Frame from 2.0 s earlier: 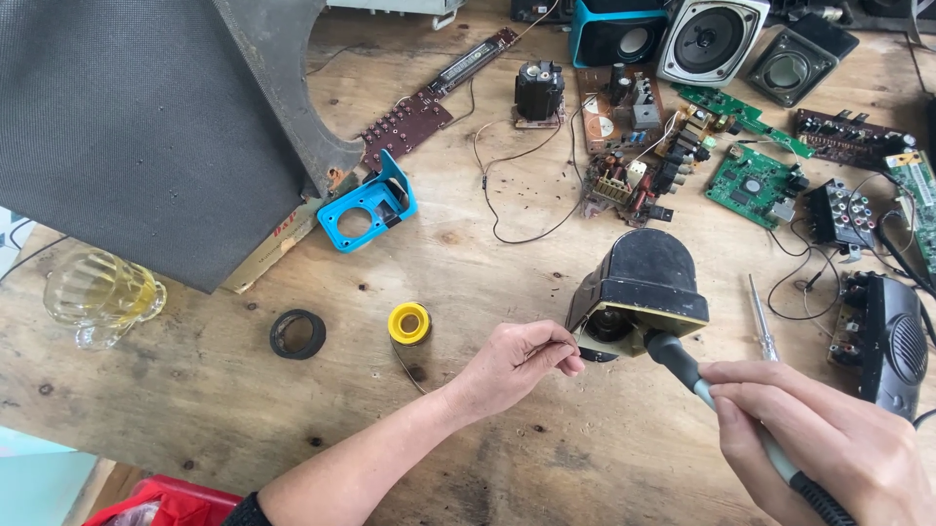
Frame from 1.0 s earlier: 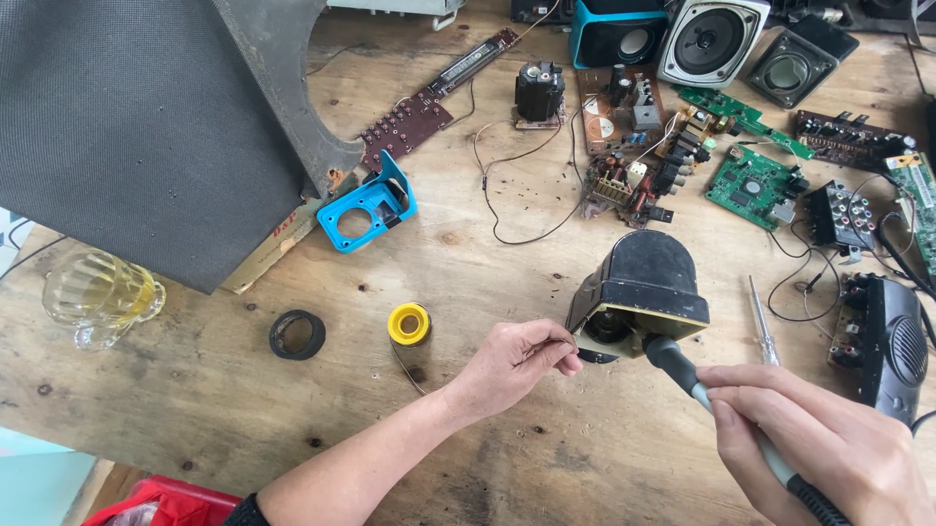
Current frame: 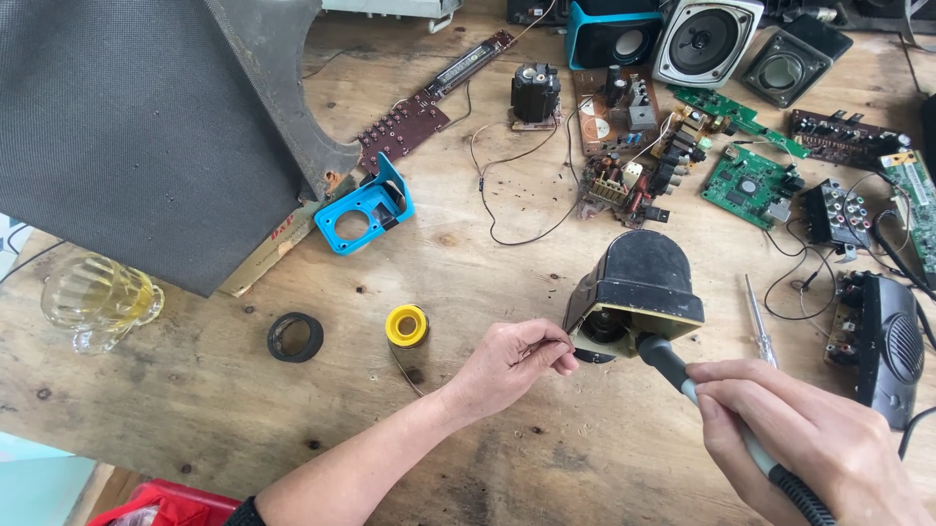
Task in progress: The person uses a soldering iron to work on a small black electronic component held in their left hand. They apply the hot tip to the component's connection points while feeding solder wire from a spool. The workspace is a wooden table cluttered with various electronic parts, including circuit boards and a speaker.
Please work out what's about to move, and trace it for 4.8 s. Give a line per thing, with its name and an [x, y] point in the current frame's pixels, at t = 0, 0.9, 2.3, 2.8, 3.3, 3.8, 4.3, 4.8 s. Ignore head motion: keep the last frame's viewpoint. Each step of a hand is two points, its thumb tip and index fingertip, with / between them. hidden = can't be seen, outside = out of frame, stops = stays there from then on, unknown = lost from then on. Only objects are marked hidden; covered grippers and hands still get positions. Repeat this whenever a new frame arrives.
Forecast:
grey soldering iron: [703, 402] [703, 401] [704, 402] [705, 401] [709, 383] [724, 393] [713, 387] [713, 384]
right hand: [704, 402]/[707, 414] [703, 404]/[705, 412] [704, 400]/[707, 412] [704, 398]/[707, 410] [676, 422]/[715, 393] [755, 401]/[750, 377] [737, 387]/[731, 369] [735, 387]/[728, 365]

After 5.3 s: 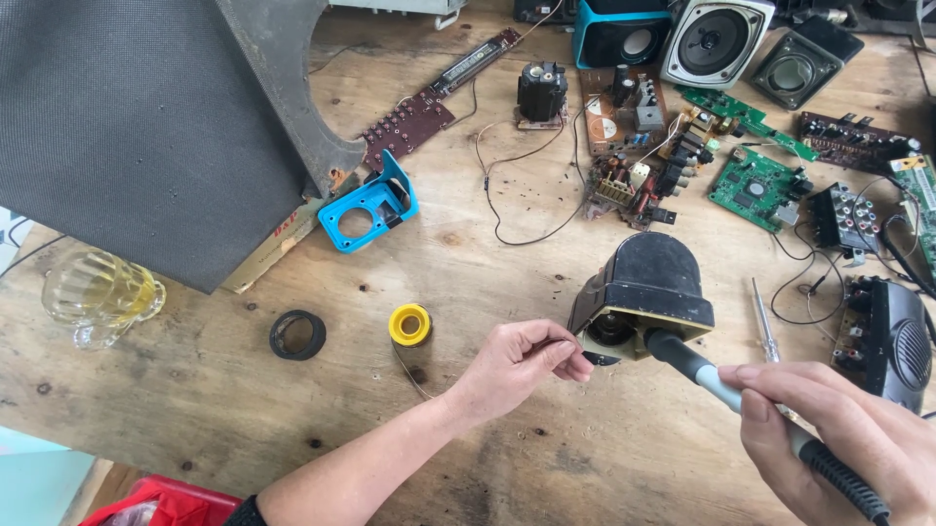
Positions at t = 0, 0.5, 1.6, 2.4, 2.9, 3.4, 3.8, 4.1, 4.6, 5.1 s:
grey soldering iron: [722, 389] [719, 388] [722, 387] [722, 388] [717, 387] [718, 389] [717, 390] [715, 389] [709, 397] [707, 412]
right hand: [744, 390]/[741, 373] [739, 393]/[730, 371] [744, 388]/[729, 372] [744, 390]/[732, 374] [737, 391]/[722, 374] [739, 391]/[727, 374] [739, 395]/[726, 374] [738, 391]/[726, 374] [720, 406]/[710, 394] [744, 446]/[699, 411]

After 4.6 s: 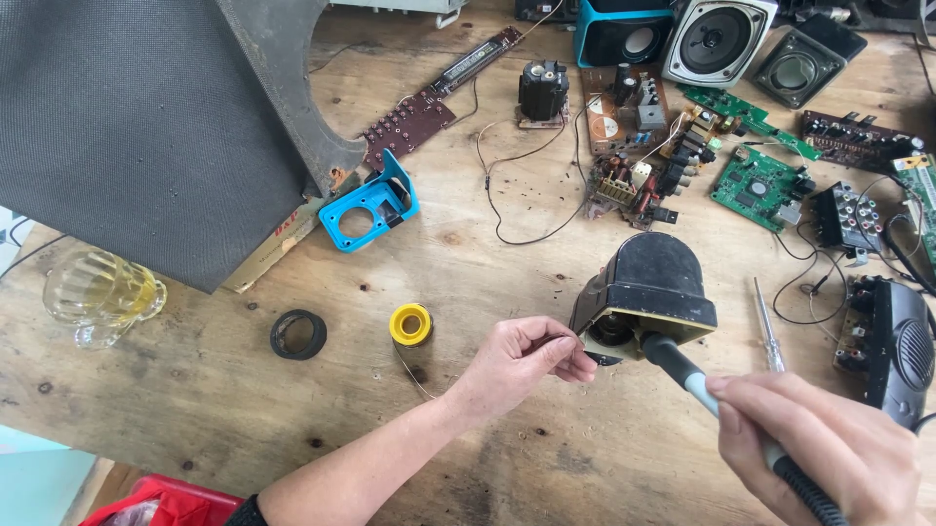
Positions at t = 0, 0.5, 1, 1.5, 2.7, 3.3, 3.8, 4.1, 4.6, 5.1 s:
grey soldering iron: [711, 397] [710, 412] [721, 404] [721, 405] [721, 409] [694, 416] stops
thin solder wire: [529, 352] [531, 358] [535, 369] [535, 394] [528, 401] stops
left hand: [573, 342]/[580, 355] [575, 349]/[582, 362] [581, 367]/[591, 373] [587, 386]/[592, 386] [574, 388]/[577, 397] [567, 380]/[571, 389] stops
right hand: [723, 407]/[712, 395] [746, 447]/[701, 412] [759, 434]/[711, 407] [760, 428]/[714, 405] [761, 442]/[710, 414] [714, 436]/[687, 418] [721, 429]/[686, 422] [716, 433]/[687, 420] stops

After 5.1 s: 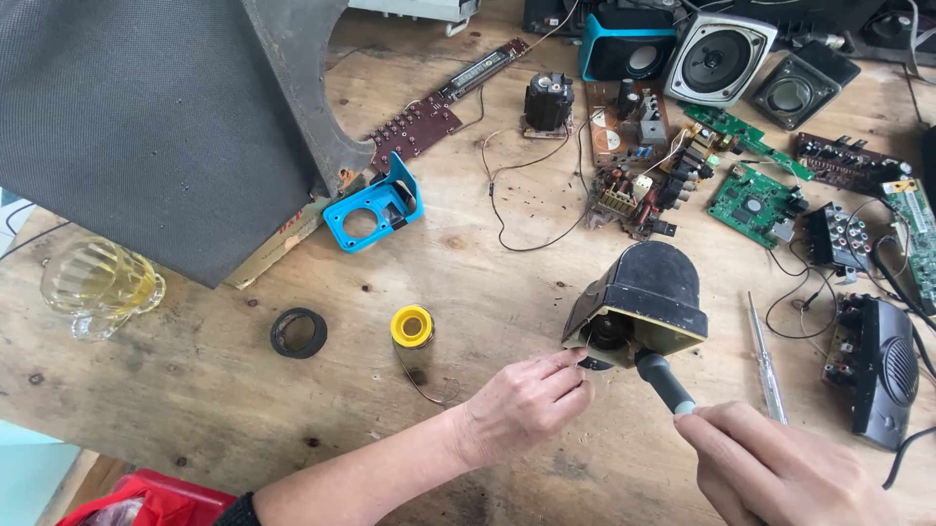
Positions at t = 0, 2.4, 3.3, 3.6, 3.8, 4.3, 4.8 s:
grey soldering iron: [693, 419] [697, 415] [675, 409] [687, 412] [695, 416] stops
thin solder wire: [524, 400] [496, 425] [497, 411] [498, 405] [497, 398] [503, 402] [507, 408]
left hand: [567, 377]/[577, 395] outside [554, 401]/[550, 407] [555, 389]/[554, 391] [545, 375]/[547, 380] [545, 392]/[552, 397] [547, 409]/[548, 413]
right hand: [712, 439]/[689, 421] [716, 486]/[682, 418] [701, 454]/[659, 410] [725, 454]/[677, 415] [737, 450]/[690, 416] stops

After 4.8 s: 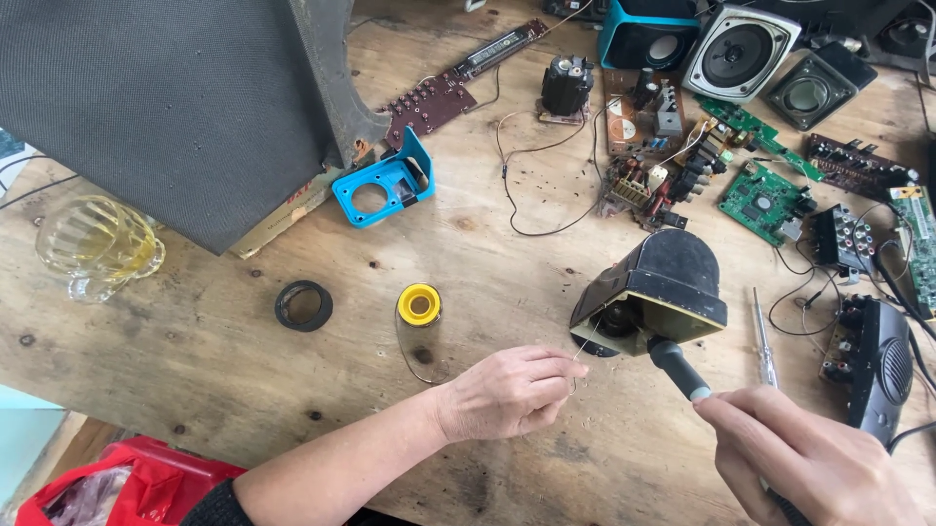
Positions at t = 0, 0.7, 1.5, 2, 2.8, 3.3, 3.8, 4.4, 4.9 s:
left hand: [560, 391]/[560, 395] [565, 378]/[552, 390] [561, 372]/[557, 389] [567, 373]/[561, 385] [575, 378]/[564, 382] stops
right hand: [752, 438]/[708, 400] [751, 440]/[707, 398] [748, 438]/[709, 400] [751, 438]/[708, 401] [761, 431]/[711, 399] [753, 425]/[709, 397] [749, 420]/[708, 393] stops

